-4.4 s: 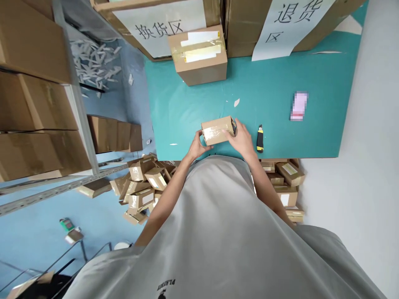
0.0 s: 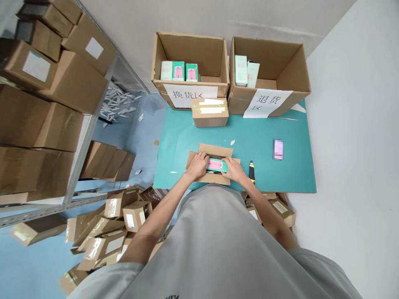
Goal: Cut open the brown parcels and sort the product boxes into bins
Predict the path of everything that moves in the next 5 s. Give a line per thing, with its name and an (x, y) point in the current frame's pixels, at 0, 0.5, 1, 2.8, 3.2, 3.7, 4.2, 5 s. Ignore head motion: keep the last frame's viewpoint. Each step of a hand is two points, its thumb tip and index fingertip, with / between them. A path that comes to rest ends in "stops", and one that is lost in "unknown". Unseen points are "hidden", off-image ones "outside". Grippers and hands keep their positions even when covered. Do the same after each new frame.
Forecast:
small brown cardboard parcel: (214, 164) (214, 166) (220, 172) stops
green and pink product box: (216, 164) (216, 166) (216, 160) (220, 147) stops
left hand: (203, 166)/(209, 160) (208, 171)/(211, 159) (209, 174)/(211, 155) (215, 167)/(207, 159) (212, 167)/(207, 160) (215, 168)/(203, 155) (209, 165)/(204, 158) (209, 164)/(205, 159)
right hand: (224, 171)/(221, 161) (225, 171)/(221, 161) (224, 162)/(224, 144) (225, 135)/(232, 129) (226, 137)/(230, 132) stops

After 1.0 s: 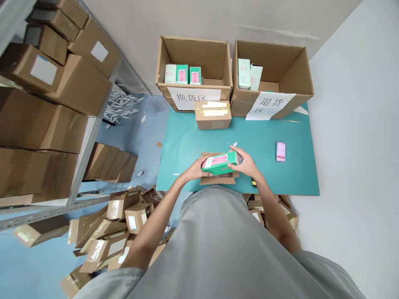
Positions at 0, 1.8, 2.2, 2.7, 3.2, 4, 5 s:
green and pink product box: (220, 163) (223, 150) (223, 152) (224, 151) (223, 153) (223, 152) (219, 153)
left hand: (212, 176)/(214, 157) (219, 169)/(211, 161) (216, 170)/(211, 162) (219, 171)/(207, 157) (213, 168)/(207, 160) (213, 167)/(208, 161) (204, 164)/(202, 163)
right hand: (227, 164)/(228, 146) (229, 137)/(236, 131) (230, 140)/(234, 134) (228, 139)/(234, 134) (228, 141)/(231, 134) (229, 140)/(233, 135) (234, 139)/(233, 137)

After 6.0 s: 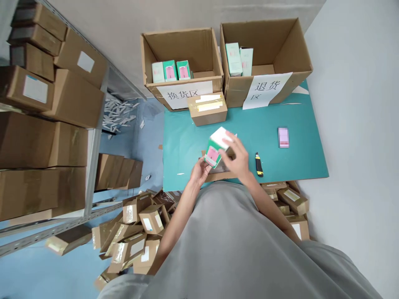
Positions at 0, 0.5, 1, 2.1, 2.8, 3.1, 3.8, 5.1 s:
small brown cardboard parcel: (218, 171) (218, 171) (218, 171) (218, 171) (218, 171) (218, 171) (223, 163) (135, 211)
green and pink product box: (217, 147) (214, 142) (220, 149) (229, 106) (198, 73) stops
left hand: (209, 155)/(209, 155) (210, 136)/(202, 126) (214, 137)/(205, 128) (225, 111)/(220, 113) (194, 80)/(195, 85) (192, 75)/(194, 80) (202, 159)/(205, 162) (131, 224)/(128, 225)
right hand: (219, 152)/(220, 143) (229, 140)/(221, 149) unknown

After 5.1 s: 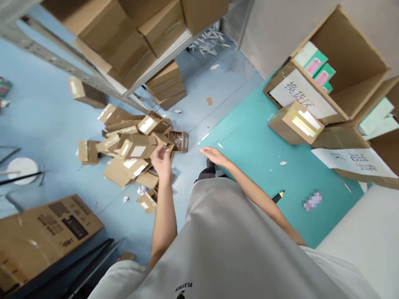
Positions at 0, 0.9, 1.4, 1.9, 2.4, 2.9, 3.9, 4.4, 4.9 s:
taped brown parcel with white labels: hidden outside outside outside outside outside outside outside (220, 282)
left hand: (169, 148)/(165, 146) (284, 162)/(278, 157) (282, 201)/(276, 193) (245, 244)/(243, 233) outside/(208, 288) outside unknown
right hand: (198, 150)/(196, 152) (290, 179)/(284, 175) (273, 206)/(274, 204) (224, 245)/(222, 244) outside/(187, 291) outside outside unknown

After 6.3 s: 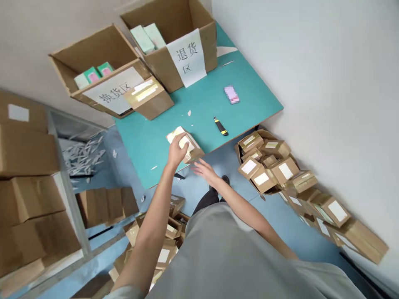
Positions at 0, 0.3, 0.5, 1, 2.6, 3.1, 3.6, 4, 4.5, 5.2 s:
taped brown parcel with white labels: (334, 211) (334, 211) (334, 211) (334, 211) (328, 202) (326, 216) (266, 204) (239, 184) (222, 143) (193, 139)
left hand: (189, 144)/(188, 135) (223, 166)/(227, 162) (245, 195)/(252, 193) (298, 248)/(309, 249) unknown

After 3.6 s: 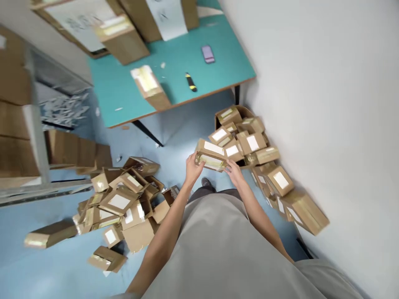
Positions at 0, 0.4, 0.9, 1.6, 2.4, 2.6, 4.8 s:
taped brown parcel with white labels: (211, 155) (185, 129) (178, 90) (156, 88) (148, 78) stops
long brown taped parcel: (307, 213) (307, 213) (307, 213) (307, 213) (307, 213) (307, 213) (290, 214)
left hand: (204, 161)/(200, 150) (172, 128)/(167, 116) (169, 80)/(170, 69) (149, 76)/(152, 69) (165, 93)/(170, 90) (193, 123)/(198, 124) (282, 209)/(279, 207)
right hand: (227, 161)/(227, 160) (196, 133)/(198, 134) (180, 90)/(181, 94) (142, 81)/(149, 86) (169, 111)/(171, 114) (194, 140)/(194, 140) (304, 225)/(306, 226)

